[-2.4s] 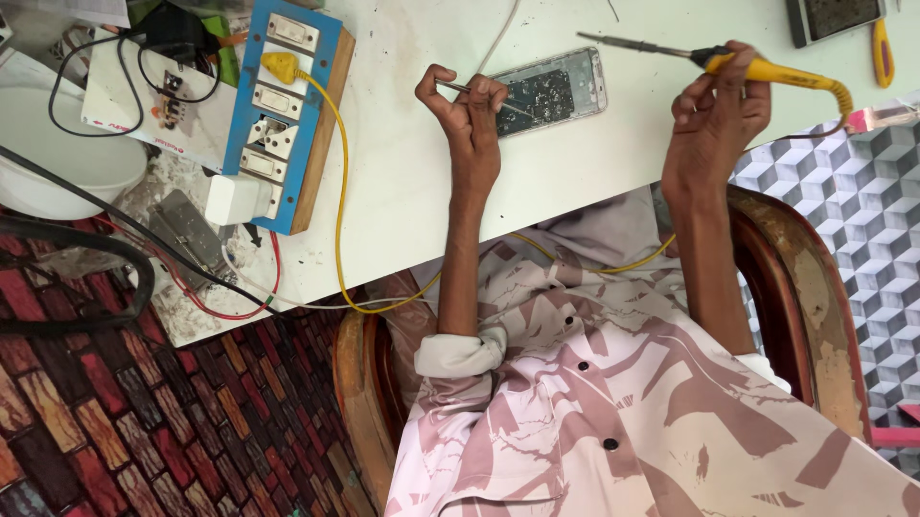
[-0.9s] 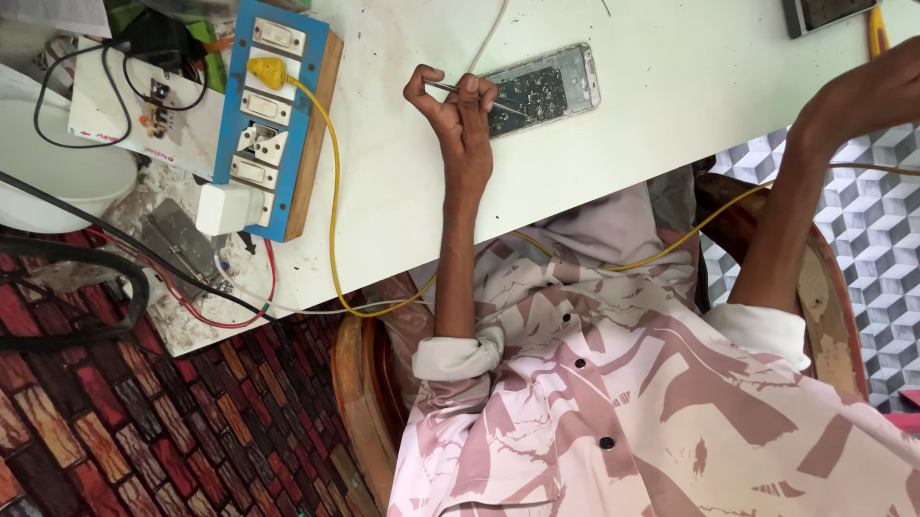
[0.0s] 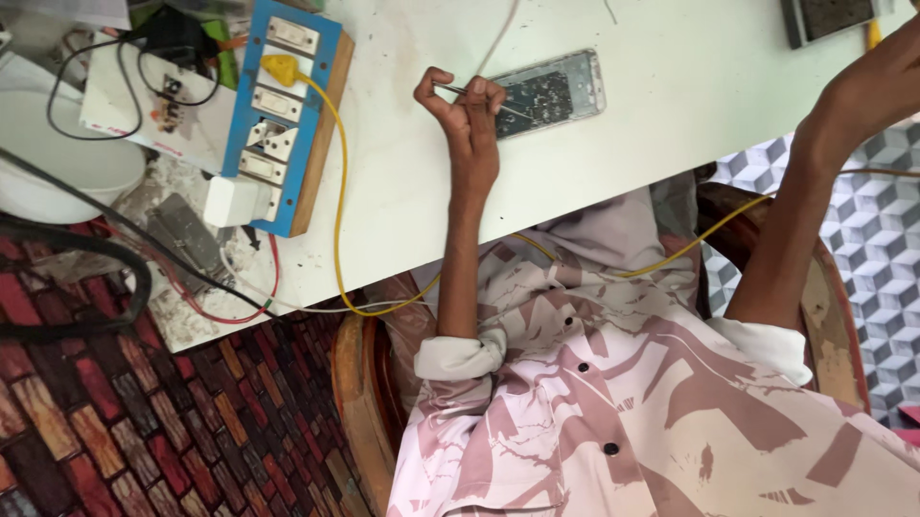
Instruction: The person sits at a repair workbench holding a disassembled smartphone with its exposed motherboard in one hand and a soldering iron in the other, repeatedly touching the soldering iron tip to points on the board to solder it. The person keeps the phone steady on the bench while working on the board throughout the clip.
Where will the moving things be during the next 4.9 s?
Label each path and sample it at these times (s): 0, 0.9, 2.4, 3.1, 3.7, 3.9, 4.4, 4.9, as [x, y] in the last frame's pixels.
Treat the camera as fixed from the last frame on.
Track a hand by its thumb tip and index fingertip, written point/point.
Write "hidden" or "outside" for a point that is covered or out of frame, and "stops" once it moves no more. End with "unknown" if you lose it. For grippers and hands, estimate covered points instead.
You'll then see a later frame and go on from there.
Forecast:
yellow soldering iron: hidden [878, 79] [698, 107] [691, 103] [693, 97] stops
right hand: outside/[898, 46] outside/[863, 115] [711, 79]/[703, 100] [701, 73]/[696, 92] [700, 72]/[695, 91] [702, 63]/[696, 83] stops

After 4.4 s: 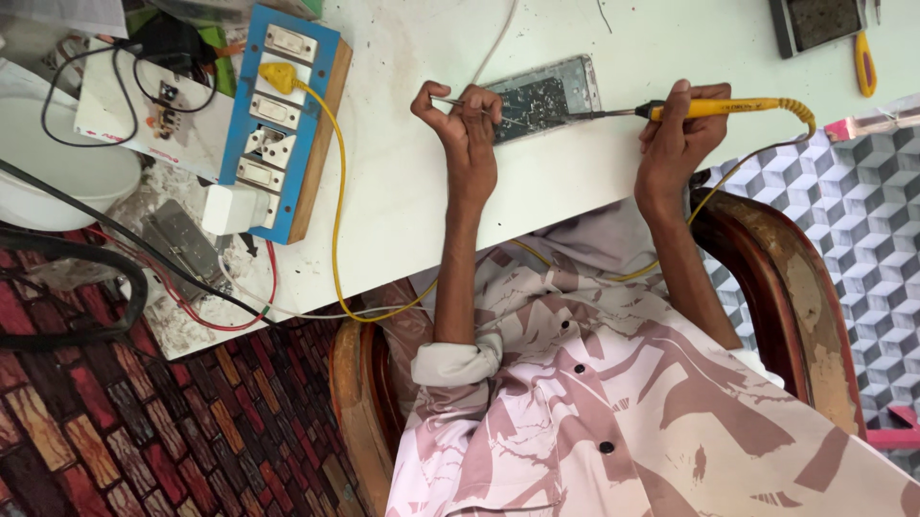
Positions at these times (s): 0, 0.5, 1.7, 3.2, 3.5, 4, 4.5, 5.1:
right hand: [684, 79]/[680, 101] [686, 82]/[683, 103] [682, 83]/[677, 104] [695, 95]/[684, 114] [690, 90]/[679, 109] [689, 79]/[677, 98] stops

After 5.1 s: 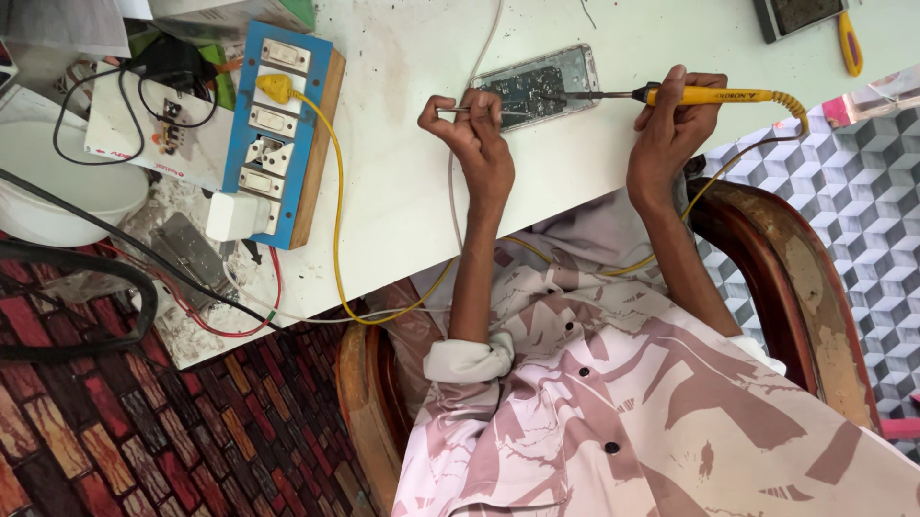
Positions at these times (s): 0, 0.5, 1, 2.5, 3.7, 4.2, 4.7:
yellow soldering iron: [673, 95] [676, 101] [678, 106] [679, 112] [692, 116] [691, 112] [689, 108]
left hand: [479, 99]/[462, 105] [471, 101]/[459, 112] [473, 103]/[460, 115] [454, 105]/[440, 114] [467, 102]/[456, 105] [481, 99]/[465, 107] [479, 100]/[463, 109]
right hand: [680, 71]/[671, 88] [685, 77]/[677, 92] [687, 82]/[679, 96] [687, 88]/[682, 104] [704, 95]/[696, 109] [703, 91]/[695, 104] [697, 87]/[689, 101]

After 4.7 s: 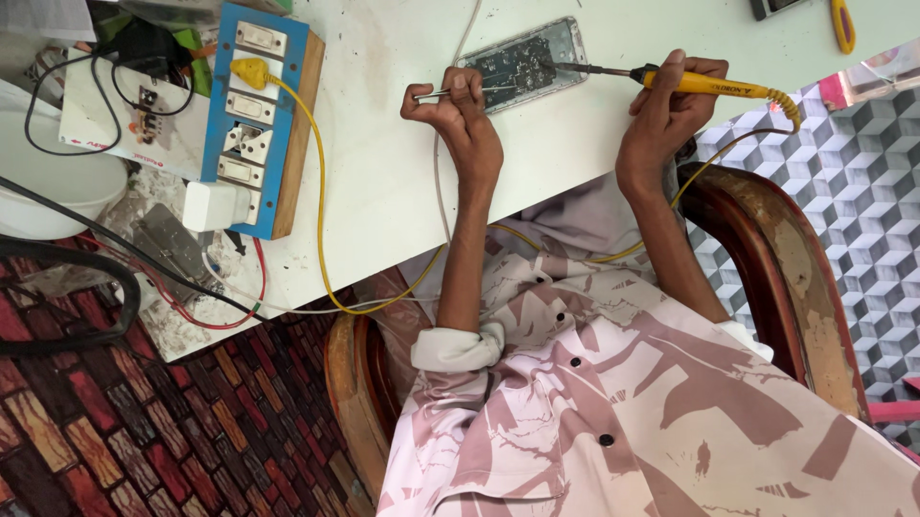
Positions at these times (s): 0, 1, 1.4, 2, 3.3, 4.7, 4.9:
yellow soldering iron: [671, 80] [690, 91] [714, 69] [693, 79] [682, 75] stops
right hand: [679, 59]/[672, 73] [704, 65]/[693, 83] [731, 48]/[719, 66] [708, 50]/[697, 74] [690, 53]/[680, 70] [699, 48]/[688, 71] [697, 48]/[686, 68]

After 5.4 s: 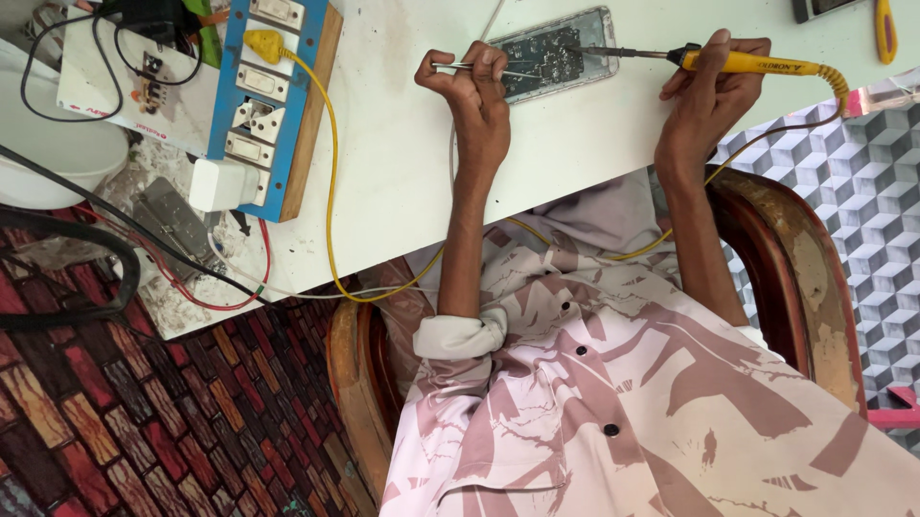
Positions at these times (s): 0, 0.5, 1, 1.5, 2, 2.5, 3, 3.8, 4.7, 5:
right hand: [726, 37]/[711, 60] [723, 45]/[709, 67] [721, 44]/[708, 66] [732, 43]/[716, 66] [727, 45]/[714, 65] [726, 47]/[708, 73] [707, 42]/[695, 63] [705, 36]/[698, 56] [716, 34]/[703, 53] [715, 31]/[703, 52]

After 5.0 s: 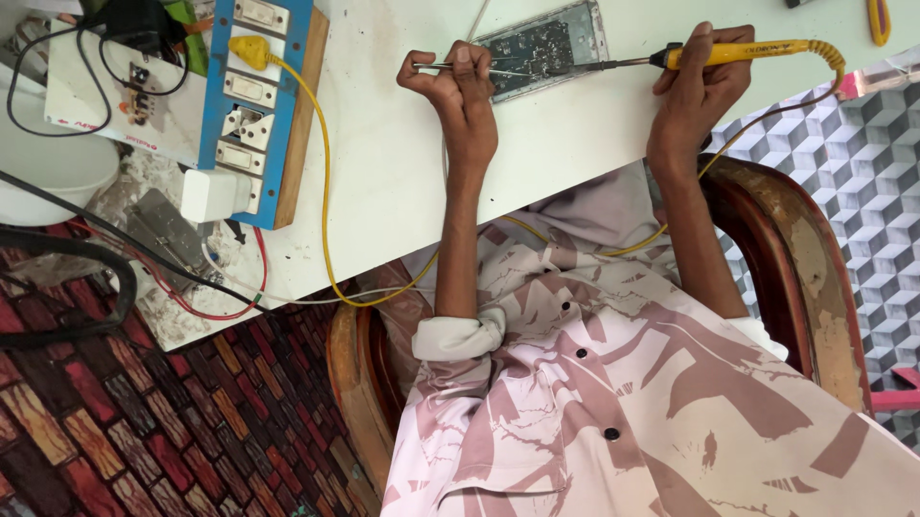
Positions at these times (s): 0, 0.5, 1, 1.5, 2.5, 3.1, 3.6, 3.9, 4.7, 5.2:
yellow soldering iron: [694, 56] [687, 46] [680, 44] [685, 41] [678, 38] [682, 40] [682, 38] [683, 35] [685, 33] [689, 30]
left hand: [463, 51]/[447, 59] [463, 47]/[447, 53] [455, 44]/[442, 56] [462, 44]/[447, 55] [466, 41]/[450, 59] [469, 41]/[451, 57] [462, 43]/[447, 60] [465, 41]/[449, 56] [464, 31]/[450, 41] [469, 35]/[452, 44]
right hand: [707, 28]/[696, 50] [699, 16]/[691, 41] [686, 16]/[679, 41] [692, 13]/[685, 37] [676, 13]/[674, 34] [690, 10]/[681, 34] [690, 8]/[681, 34] [692, 4]/[684, 33] outside/[688, 25] outside/[689, 28]

